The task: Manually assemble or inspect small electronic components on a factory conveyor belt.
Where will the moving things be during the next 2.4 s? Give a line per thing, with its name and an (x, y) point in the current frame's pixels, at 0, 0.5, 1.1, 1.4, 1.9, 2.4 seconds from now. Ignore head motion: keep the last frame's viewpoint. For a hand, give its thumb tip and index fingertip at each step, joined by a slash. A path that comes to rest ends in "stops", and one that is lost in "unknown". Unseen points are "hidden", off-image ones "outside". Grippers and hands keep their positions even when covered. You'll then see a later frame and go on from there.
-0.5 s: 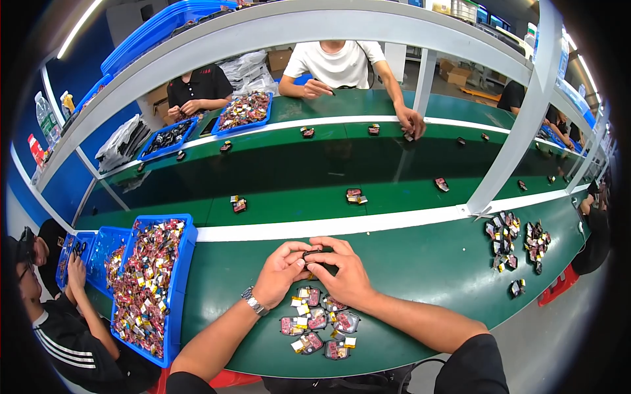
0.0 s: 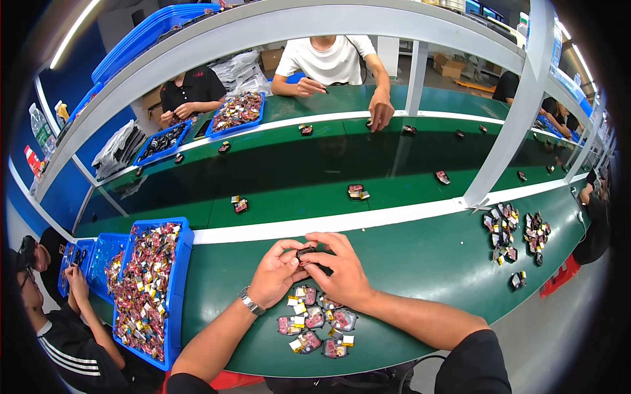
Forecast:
small black electronic module with pink circuit board: (307, 254) (302, 255) (306, 255) (305, 253) (306, 249) (332, 187)
left hand: (296, 259)/(299, 246) (293, 260)/(296, 247) (298, 257)/(302, 244) (300, 258)/(303, 245) (299, 257)/(302, 244) (300, 251)/(302, 231)
right hand: (310, 268)/(306, 257) (307, 270)/(299, 258) (312, 261)/(310, 254) (313, 263)/(310, 253) (311, 260)/(308, 249) (326, 193)/(327, 181)

